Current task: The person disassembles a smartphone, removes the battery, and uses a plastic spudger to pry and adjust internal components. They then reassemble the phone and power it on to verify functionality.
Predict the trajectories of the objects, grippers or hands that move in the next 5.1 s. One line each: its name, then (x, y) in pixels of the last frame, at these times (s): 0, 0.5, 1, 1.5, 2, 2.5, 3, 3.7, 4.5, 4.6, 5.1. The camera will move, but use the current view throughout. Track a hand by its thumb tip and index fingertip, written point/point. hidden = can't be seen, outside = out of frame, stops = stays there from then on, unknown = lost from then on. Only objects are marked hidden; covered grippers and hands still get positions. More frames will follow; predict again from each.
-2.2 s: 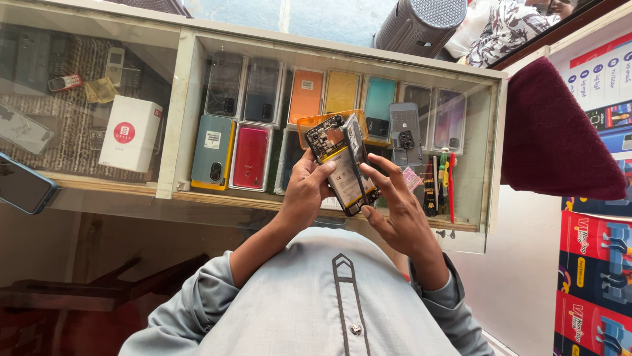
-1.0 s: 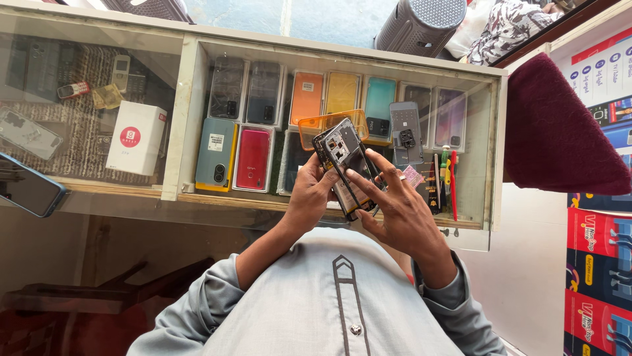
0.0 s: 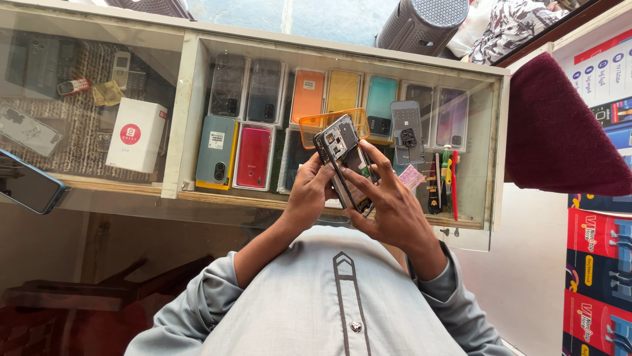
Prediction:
opened smartphone body with battery: (341, 170) (340, 170) (341, 170) (341, 170) (338, 168) (340, 167) (341, 160) (341, 157) (339, 153) stops
black phone midframe: (349, 162) (346, 162) (347, 163) (345, 164) (342, 162) (341, 162) (341, 156) (341, 155) (339, 151) stops
left hand: (331, 162)/(343, 154) (326, 165)/(339, 153) (333, 167)/(343, 162) (327, 168)/(338, 162) (322, 163)/(335, 159) (306, 152)/(333, 150) (315, 145)/(331, 142) (315, 146)/(329, 142) (308, 143)/(322, 138) stops
right hand: (348, 214)/(342, 169) (345, 207)/(338, 167) (347, 207)/(338, 169) (340, 204)/(332, 172) (340, 202)/(330, 172) (336, 209)/(343, 168) (340, 197)/(373, 149) (383, 175)/(370, 171) (376, 180)/(367, 172) (376, 180)/(367, 172) (371, 188)/(362, 180)

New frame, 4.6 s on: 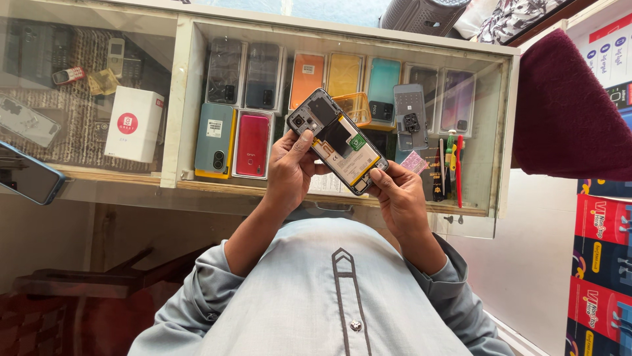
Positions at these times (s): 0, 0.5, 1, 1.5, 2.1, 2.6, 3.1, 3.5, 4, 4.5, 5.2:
opened smartphone body with battery: (338, 141) (337, 140) (337, 138) (339, 135) (353, 146) (353, 148) (330, 156) (320, 153) (315, 152) stops
black phone midframe: (338, 140) (337, 139) (337, 137) (339, 134) (353, 145) (353, 147) (330, 155) (320, 152) (316, 151) stops
left hand: (306, 132)/(321, 126) (304, 131)/(318, 124) (304, 129)/(317, 122) (300, 120)/(319, 118) (321, 128)/(340, 133) (318, 129)/(339, 136) (296, 117)/(341, 127) (295, 117)/(305, 125) (297, 118)/(295, 121) (300, 120)/(289, 120) (309, 126)/(298, 130)
right hand: (377, 170)/(368, 162) (372, 179)/(362, 170) (370, 181)/(361, 172) (401, 174)/(413, 136) (368, 172)/(379, 155) (367, 176)/(379, 156) (338, 180)/(348, 166) (348, 178)/(342, 167) (350, 181)/(343, 170) (346, 183)/(340, 167) (344, 184)/(334, 172)

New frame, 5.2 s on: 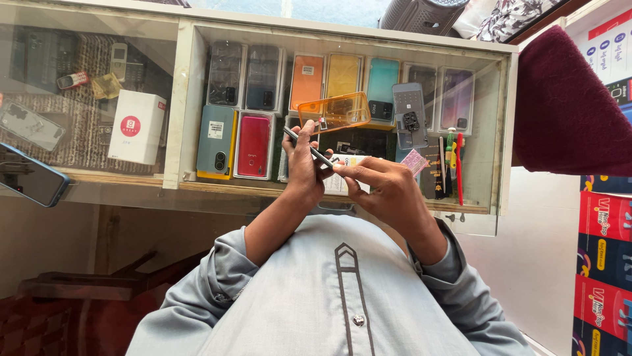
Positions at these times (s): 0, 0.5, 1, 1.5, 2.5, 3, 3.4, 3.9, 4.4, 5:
opened smartphone body with battery: (312, 149) (314, 149) (318, 152) (322, 153) (330, 163) (333, 165) (330, 158) (340, 154) (342, 160) (345, 179)
black phone midframe: (313, 148) (315, 148) (320, 151) (325, 151) (344, 146) (347, 145) (348, 142) (357, 141) (355, 146) (364, 175)
left hand: (310, 123)/(300, 128) (314, 126)/(302, 130) (317, 125)/(303, 124) (316, 122)/(306, 119) (308, 119)/(314, 120) (308, 120)/(325, 125) (310, 118)/(305, 118) (345, 120)/(315, 100) (329, 118)/(325, 102) (325, 132)/(352, 120)
right hand: (345, 180)/(335, 168) (343, 178)/(337, 165) (347, 178)/(341, 168) (352, 181)/(347, 171) (375, 171)/(382, 150) (386, 162)/(397, 141) (386, 161)/(394, 141) (383, 165)/(391, 147) (386, 183)/(391, 147) (345, 161)/(357, 106)

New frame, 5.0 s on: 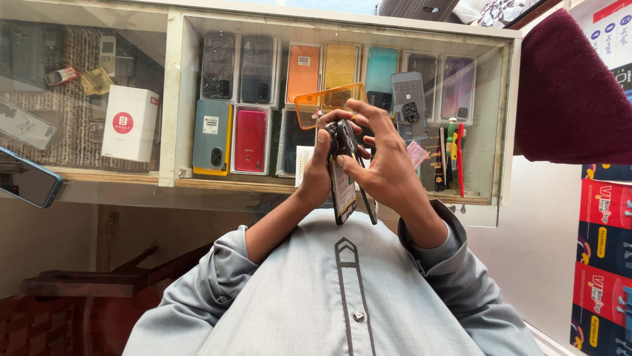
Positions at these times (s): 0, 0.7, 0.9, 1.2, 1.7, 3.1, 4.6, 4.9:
opened smartphone body with battery: (341, 178) (343, 183) (341, 179) (334, 168) (316, 158) (312, 137) stops
black phone midframe: (360, 173) (360, 172) (360, 172) (365, 155) (399, 148) (339, 177) (345, 147) (361, 152)
metal tweezers: (442, 153) (442, 153) (442, 153) (442, 153) (442, 153) (442, 153) (494, 103) (447, 71)
left hand: (319, 130)/(347, 116) (336, 136)/(353, 117) (332, 133)/(350, 116) (312, 124)/(337, 111) (292, 141)/(313, 135) (342, 127)/(383, 149) (328, 130)/(361, 86) (352, 117)/(385, 112)
right hand: (341, 159)/(351, 102) (343, 154)/(343, 108) (348, 150)/(349, 104) (369, 146)/(369, 136) (409, 134)/(404, 129) (346, 171)/(345, 167) (458, 113)/(472, 103) (405, 81)/(415, 76)

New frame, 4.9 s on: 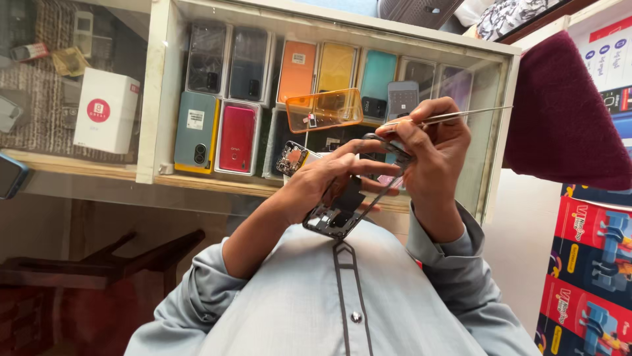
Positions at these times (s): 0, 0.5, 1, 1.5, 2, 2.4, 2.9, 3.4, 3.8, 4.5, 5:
black phone midframe: (355, 188) (361, 180) (364, 174) (363, 189) (364, 192) (370, 195) (369, 199) (364, 197) (355, 204) (350, 212) (346, 220)
metal tweezers: (449, 117) (439, 129) (440, 144) (454, 160) (440, 130) (446, 108) (432, 97) (417, 101) (434, 115) (437, 178) (430, 180)
left hand: (349, 154)/(383, 147) (363, 149)/(385, 145) (362, 160)/(379, 163) (355, 160)/(383, 168) (362, 143)/(389, 166) (364, 137)/(391, 163) (372, 141)/(394, 164) (364, 135)/(388, 146) (357, 134)/(379, 147) (356, 137)/(379, 153) (357, 145)/(369, 154)
right hand: (406, 121)/(417, 117) (402, 123)/(412, 120) (398, 143)/(408, 135) (395, 153)/(406, 149) (394, 140)/(402, 134) (402, 126)/(407, 119) (397, 131)/(399, 123) (391, 122)/(392, 119) (425, 113)/(416, 114) (389, 160)/(396, 154) (385, 165)/(395, 154)

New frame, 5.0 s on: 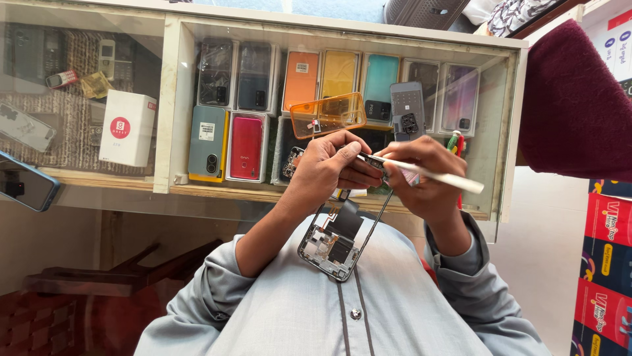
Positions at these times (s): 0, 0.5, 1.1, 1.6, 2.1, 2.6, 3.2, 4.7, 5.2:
black phone midframe: (348, 218) (352, 222) (353, 226) (353, 228) (358, 228) (359, 231) (356, 233) (353, 238) (354, 240)
metal tweezers: (429, 173) (447, 138) (441, 127) (425, 110) (462, 128) (472, 140) (438, 119) (422, 133) (427, 132)
left hand: (356, 142)/(369, 151) (362, 150)/(377, 160) (367, 157)/(379, 165) (375, 160)/(386, 166) (379, 174)/(389, 171) (375, 189)/(386, 179) (373, 174)/(386, 177) (374, 196)/(366, 174) (375, 191)/(369, 182)
right hand: (383, 161)/(392, 149) (426, 143)/(413, 143) (422, 133)/(409, 138) (410, 122)/(399, 136) (426, 151)/(413, 153) (441, 159)/(434, 144) (412, 142)/(416, 122) (390, 153)/(409, 138) (395, 156)/(412, 138)

